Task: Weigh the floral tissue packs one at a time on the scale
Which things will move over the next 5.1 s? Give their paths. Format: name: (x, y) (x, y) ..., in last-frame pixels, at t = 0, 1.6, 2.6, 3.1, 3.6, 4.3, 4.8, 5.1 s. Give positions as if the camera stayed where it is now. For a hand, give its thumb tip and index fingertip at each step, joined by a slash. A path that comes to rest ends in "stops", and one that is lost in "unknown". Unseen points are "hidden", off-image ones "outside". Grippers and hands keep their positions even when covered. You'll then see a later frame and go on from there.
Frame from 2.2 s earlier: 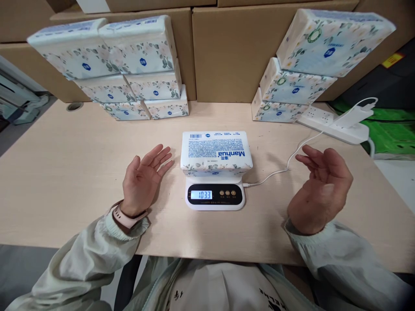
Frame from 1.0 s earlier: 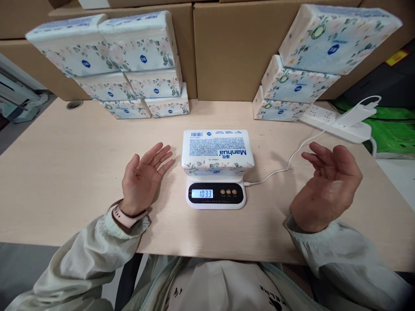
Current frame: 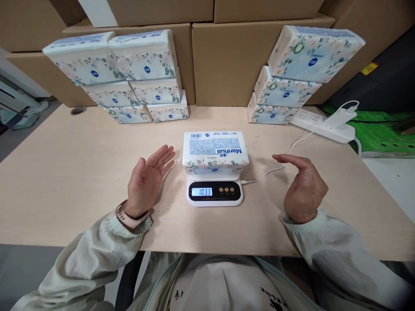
floral tissue pack: (314, 54) (314, 54) (329, 5) (212, 144) (216, 148) stops
right hand: (305, 170)/(277, 158) (153, 130)/(156, 122) (370, 39)/outside (240, 187)/(245, 144) (277, 177)/(272, 149) (304, 189)/(291, 156) (305, 188)/(293, 156) (309, 188)/(293, 155)

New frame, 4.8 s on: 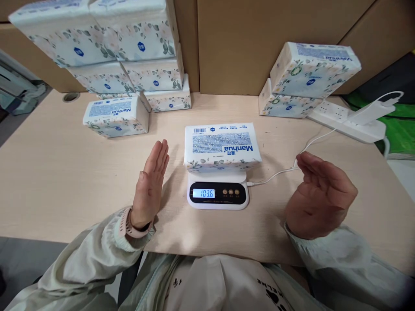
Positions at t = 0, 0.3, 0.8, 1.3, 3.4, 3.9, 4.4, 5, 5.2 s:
floral tissue pack: (314, 69) (314, 69) (314, 69) (314, 69) (314, 69) (292, 79) (243, 100) (222, 147) (222, 147)
left hand: (138, 170)/(163, 143) (137, 171)/(163, 143) (135, 172)/(161, 143) (136, 173)/(161, 144) (70, 16)/outside unknown
right hand: (328, 202)/(316, 162) (333, 203)/(316, 162) (336, 206)/(317, 163) (333, 205)/(316, 162) (367, 59)/(348, 57) unknown

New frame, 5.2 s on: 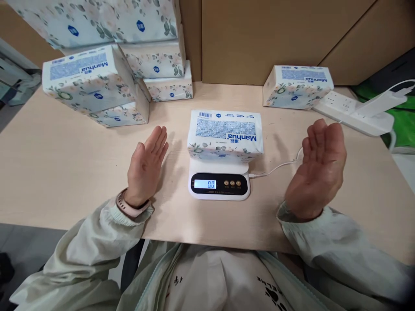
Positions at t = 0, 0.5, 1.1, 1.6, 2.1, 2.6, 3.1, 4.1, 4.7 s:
left hand: (134, 140)/(164, 127) (134, 138)/(166, 128) (133, 138)/(164, 129) (132, 137)/(165, 128) (129, 138)/(163, 127) (128, 138)/(161, 128) (129, 136)/(163, 127) (155, 127)/(184, 118) (154, 129)/(182, 118)
right hand: (319, 160)/(334, 125) (321, 162)/(325, 129) (320, 162)/(322, 128) (325, 164)/(322, 129) (327, 164)/(332, 129) (297, 158)/(305, 137) (297, 159)/(299, 141) (302, 151)/(276, 155) (304, 149)/(278, 151)

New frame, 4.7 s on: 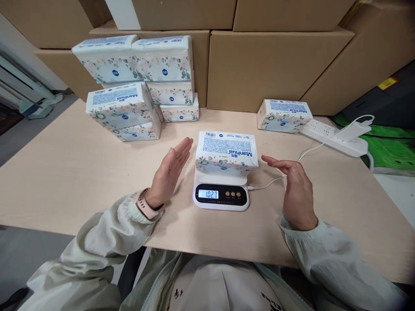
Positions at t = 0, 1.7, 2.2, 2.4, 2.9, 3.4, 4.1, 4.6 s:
floral tissue pack: (284, 116) (284, 116) (284, 114) (293, 95) (224, 147) (224, 152) stops
right hand: (290, 164)/(271, 166) (341, 79)/(323, 85) unknown

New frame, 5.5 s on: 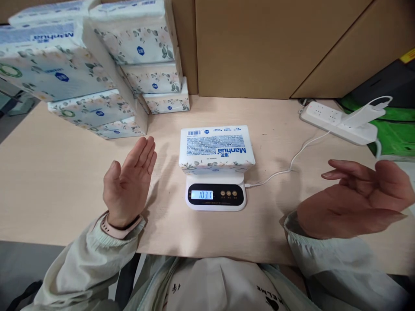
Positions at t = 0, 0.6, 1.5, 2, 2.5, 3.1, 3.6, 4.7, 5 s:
floral tissue pack: (55, 62) (55, 62) (55, 62) (47, 65) (199, 128) (216, 151) stops
floral tissue pack: (217, 149) (217, 149) (108, 150) (116, 147) stops
right hand: (395, 221)/(383, 166) (383, 208)/(357, 157) (109, 160)/(128, 135) outside/(80, 36) (262, 183)/(246, 126) (293, 172)/(283, 148) (314, 168)/(296, 151) (307, 184)/(283, 165) (305, 187)/(282, 172)

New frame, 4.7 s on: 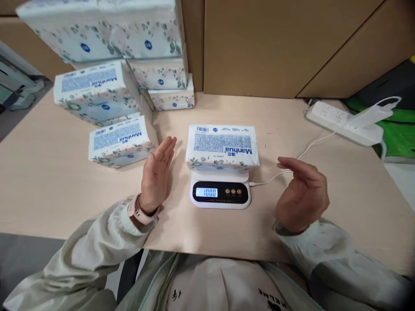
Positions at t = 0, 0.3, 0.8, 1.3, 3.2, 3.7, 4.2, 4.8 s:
floral tissue pack: (123, 143) (123, 143) (123, 143) (123, 143) (123, 143) (123, 143) (211, 137) (222, 141)
left hand: (145, 147)/(173, 135) (146, 148)/(174, 136) (144, 147)/(174, 135) (146, 149)/(173, 144) (291, 64)/(297, 72) (59, 145)/(86, 146) (157, 142)/(196, 129) (144, 139)/(172, 132)
right hand: (316, 180)/(291, 160) (313, 183)/(291, 167) (314, 180)/(287, 166) (304, 176)/(274, 164) (325, 88)/(336, 75) unknown

